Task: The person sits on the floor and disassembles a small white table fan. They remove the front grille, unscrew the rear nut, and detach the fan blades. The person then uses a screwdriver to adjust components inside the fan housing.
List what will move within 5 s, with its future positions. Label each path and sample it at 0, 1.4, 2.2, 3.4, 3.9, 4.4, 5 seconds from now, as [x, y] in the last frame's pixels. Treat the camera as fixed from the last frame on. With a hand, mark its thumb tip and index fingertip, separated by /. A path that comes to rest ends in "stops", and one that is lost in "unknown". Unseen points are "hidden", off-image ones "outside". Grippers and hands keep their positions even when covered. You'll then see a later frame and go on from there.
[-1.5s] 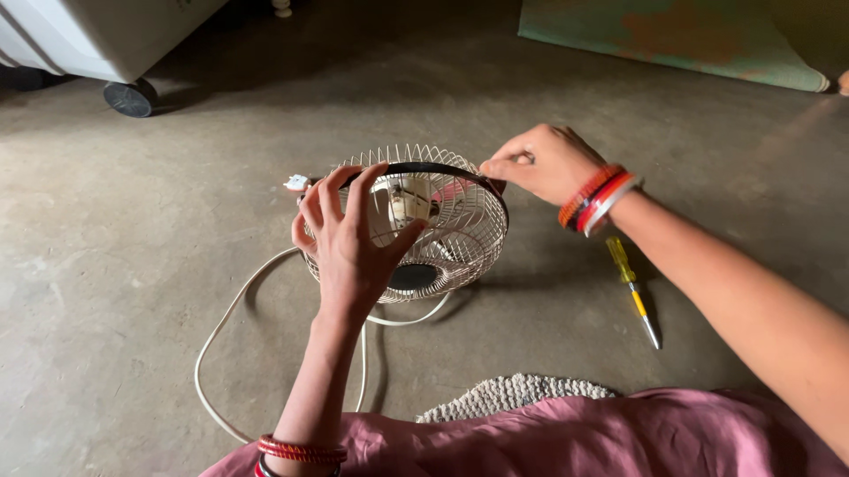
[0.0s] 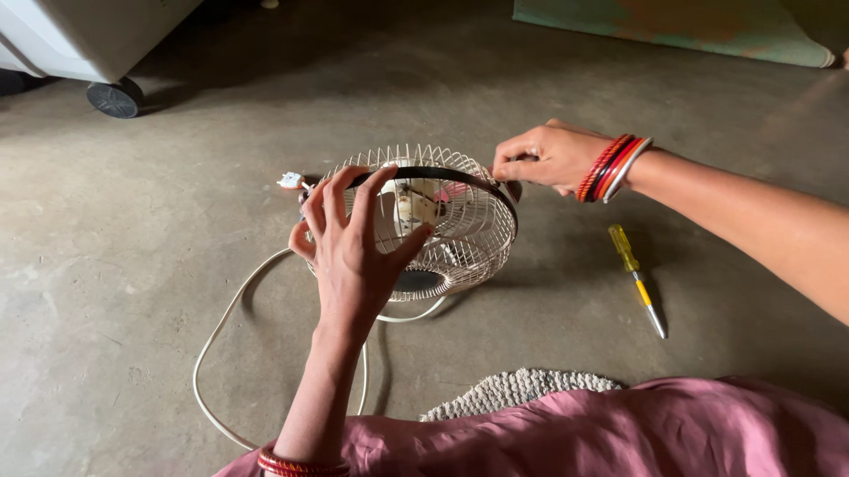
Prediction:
small white table fan: [418, 225] [408, 244] [411, 243] [417, 237] [418, 238] [428, 237] [426, 226]
curved reddish-brown stand bracket: [511, 191] [538, 274] [542, 277] [543, 256] [531, 258] [538, 248] [555, 246]
left hand: [431, 237]/[389, 169] [500, 280]/[500, 214] [483, 271]/[480, 251] [489, 287]/[483, 251] [484, 288]/[486, 252] [479, 274]/[472, 245] [493, 250]/[469, 233]
right hand: [499, 173]/[500, 186] [492, 235]/[508, 249] [490, 239]/[505, 258] [484, 221]/[519, 235] [488, 227]/[530, 227] [502, 154]/[528, 180] [588, 259]/[586, 269]

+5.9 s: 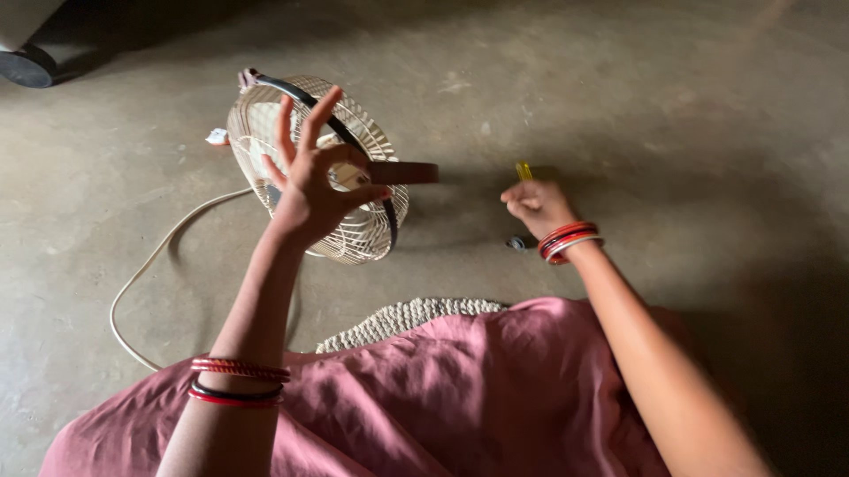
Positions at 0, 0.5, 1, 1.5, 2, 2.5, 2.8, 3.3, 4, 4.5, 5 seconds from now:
small white table fan: [320, 168] [305, 168] [315, 179] [389, 191] [365, 194] [318, 174] [330, 188] [324, 194] [311, 199] [333, 178] [342, 151]
curved reddish-brown stand bracket: [405, 172] [382, 166] [411, 195] hidden hidden hidden [256, 154] [263, 152] [277, 201] [241, 151] [241, 151]
left hand: [385, 202]/[367, 181] [376, 195]/[366, 172] [265, 160]/[227, 106] [298, 186]/[310, 192] [254, 168]/[266, 171] [221, 156]/[214, 148] [230, 148]/[233, 143] [214, 166]/[181, 131] [254, 212]/[249, 203] [323, 214]/[255, 148] [360, 210]/[307, 127]
right hand: [503, 205]/[499, 199] [386, 173]/[356, 126] [410, 203]/[396, 155] [414, 142]/[435, 121] [442, 129]/[443, 136] [367, 88]/[359, 72] [261, 111]/[269, 87] [335, 139]/[313, 128] [313, 147]/[296, 152] [342, 99]/[319, 102] [350, 59]/[379, 64]

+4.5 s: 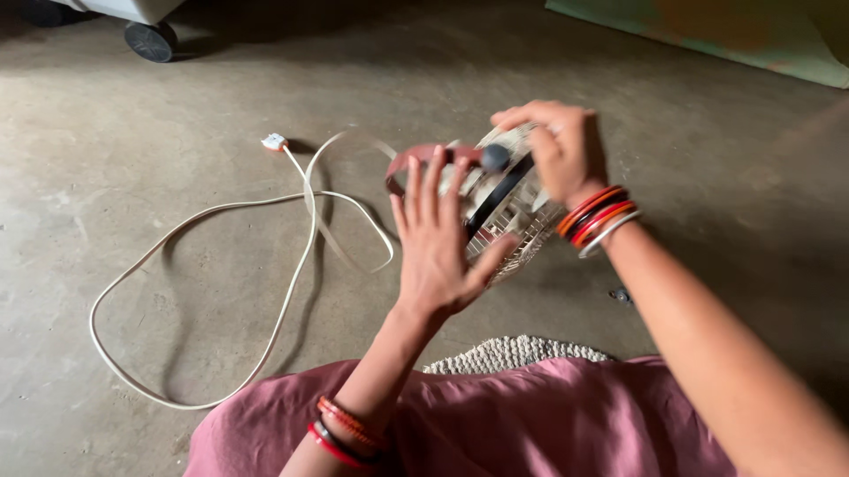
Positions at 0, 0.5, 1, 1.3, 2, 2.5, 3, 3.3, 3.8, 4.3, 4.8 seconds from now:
small white table fan: [500, 199] [518, 175] [523, 178] [532, 187] [523, 199] [528, 210] [528, 212] [529, 208] [523, 204] stops
black plastic knob: [495, 158] [495, 158] [511, 155] [521, 154] [545, 150] [557, 191] [556, 183] [551, 181] [550, 179] [549, 176] [534, 156]
left hand: [496, 233]/[459, 160] [520, 235]/[504, 148] [530, 243]/[491, 140] [519, 259]/[496, 141] [484, 263]/[476, 151] [478, 272]/[492, 170] [483, 271]/[493, 166] [480, 266]/[483, 168] [479, 264]/[475, 162] [480, 263]/[475, 162] [481, 257]/[472, 155]
right hand: [538, 129]/[508, 126] [552, 93]/[567, 102] [536, 100]/[577, 121] [540, 123]/[582, 134] [525, 165]/[586, 155] [557, 218]/[568, 172] [542, 205]/[583, 171] [560, 195]/[543, 177] [543, 191]/[527, 178] [553, 183]/[530, 175] [538, 176]/[522, 149]

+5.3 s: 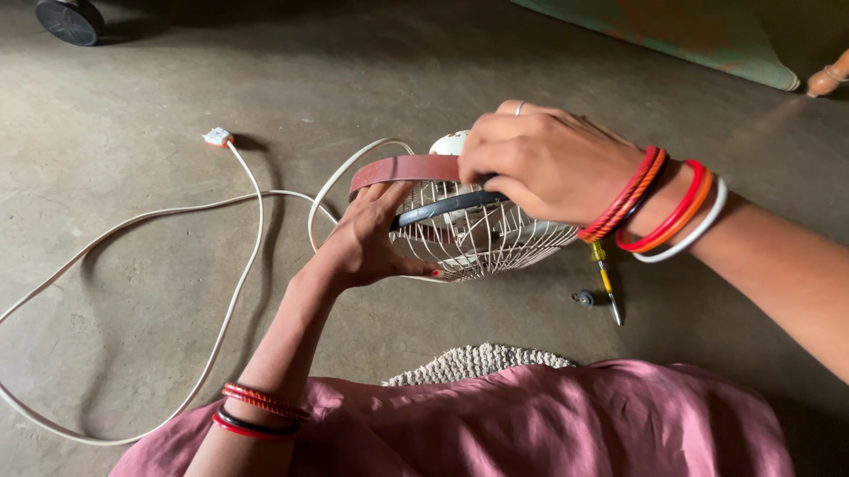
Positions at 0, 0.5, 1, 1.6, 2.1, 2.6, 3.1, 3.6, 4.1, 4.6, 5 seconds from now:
small white table fan: [475, 212] [473, 213] [472, 212] [470, 212] [467, 213] [481, 203] [467, 188] [461, 182] [471, 193] [473, 202] [466, 208]
black plastic knob: [486, 178] [486, 170] [482, 163] hidden hidden [562, 131] [581, 249] [571, 283] [572, 298] stops
left hand: [434, 278]/[422, 171] [434, 278]/[421, 170] [436, 277]/[421, 167] [440, 278]/[424, 168] [439, 276]/[421, 165] [439, 270]/[411, 160] [434, 257]/[386, 158] [432, 250]/[382, 148] [439, 259]/[390, 156] [448, 268]/[402, 166] [444, 271]/[405, 167]
right hand: [483, 190]/[470, 176] [482, 181]/[469, 164] [477, 182]/[473, 155] [482, 178]/[479, 167] [495, 172]/[475, 166] [562, 145]/[553, 115] [577, 254]/[575, 241] [566, 292]/[566, 275] [570, 253]/[570, 243] [526, 157]/[520, 138] [485, 166]/[476, 141]

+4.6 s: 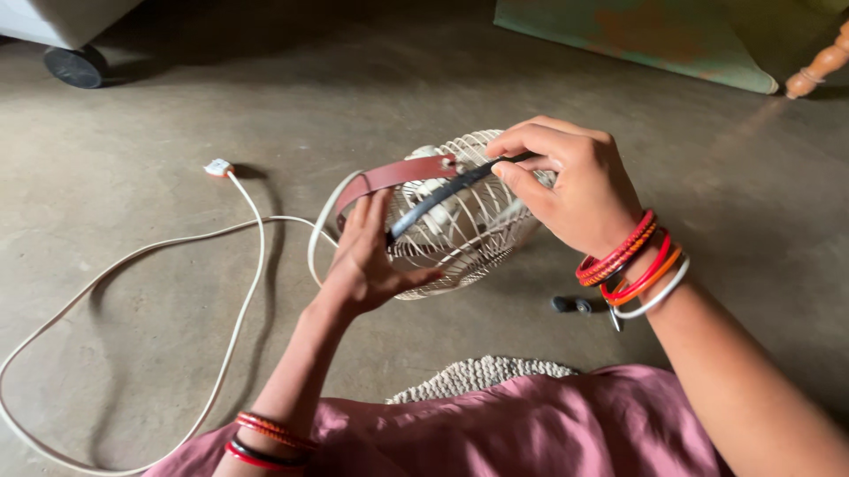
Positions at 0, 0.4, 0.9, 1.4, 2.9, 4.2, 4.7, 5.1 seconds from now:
small white table fan: [458, 212] [450, 218] [455, 225] [444, 226] [464, 230] [467, 203] [445, 209] [447, 206]
curved reddish-brown stand bracket: [374, 178] [374, 178] [374, 178] [374, 178] [461, 190] [432, 263] [499, 225] [492, 242]
left hand: [436, 277]/[389, 180] [432, 280]/[391, 181] [437, 291]/[395, 184] [461, 287]/[413, 176] [488, 199]/[448, 191] [460, 146]/[449, 173] [452, 124]/[421, 139] [462, 185]/[422, 165]
right hand: [502, 167]/[494, 149] [465, 177]/[454, 154] [463, 163]/[449, 159] [483, 161]/[449, 163] [513, 158]/[481, 145] [509, 148]/[481, 135] [501, 149]/[475, 139] [498, 157]/[480, 144]

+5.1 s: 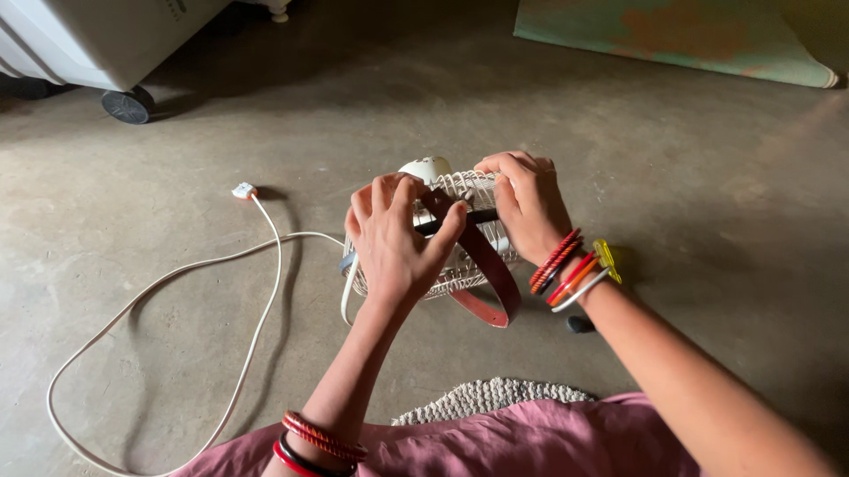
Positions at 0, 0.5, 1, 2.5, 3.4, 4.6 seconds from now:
small white table fan: [451, 228] [465, 234] [472, 235] [484, 259] [480, 265] [473, 252]
curved reddish-brown stand bracket: [494, 265] [436, 278] [458, 295] [416, 288] [418, 210] [322, 305]
small metal bolt: [467, 197] [471, 198] [491, 205] hidden hidden hidden
left hand: [461, 209]/[424, 189] [444, 197]/[425, 191] [488, 234]/[456, 181] [440, 188]/[438, 160] [425, 203]/[426, 172] [306, 276]/[300, 269]
right hand: [501, 177]/[483, 166] [484, 202]/[477, 185] [498, 213]/[493, 195] [578, 278]/[574, 267] [572, 282]/[577, 268] [482, 287]/[476, 236]

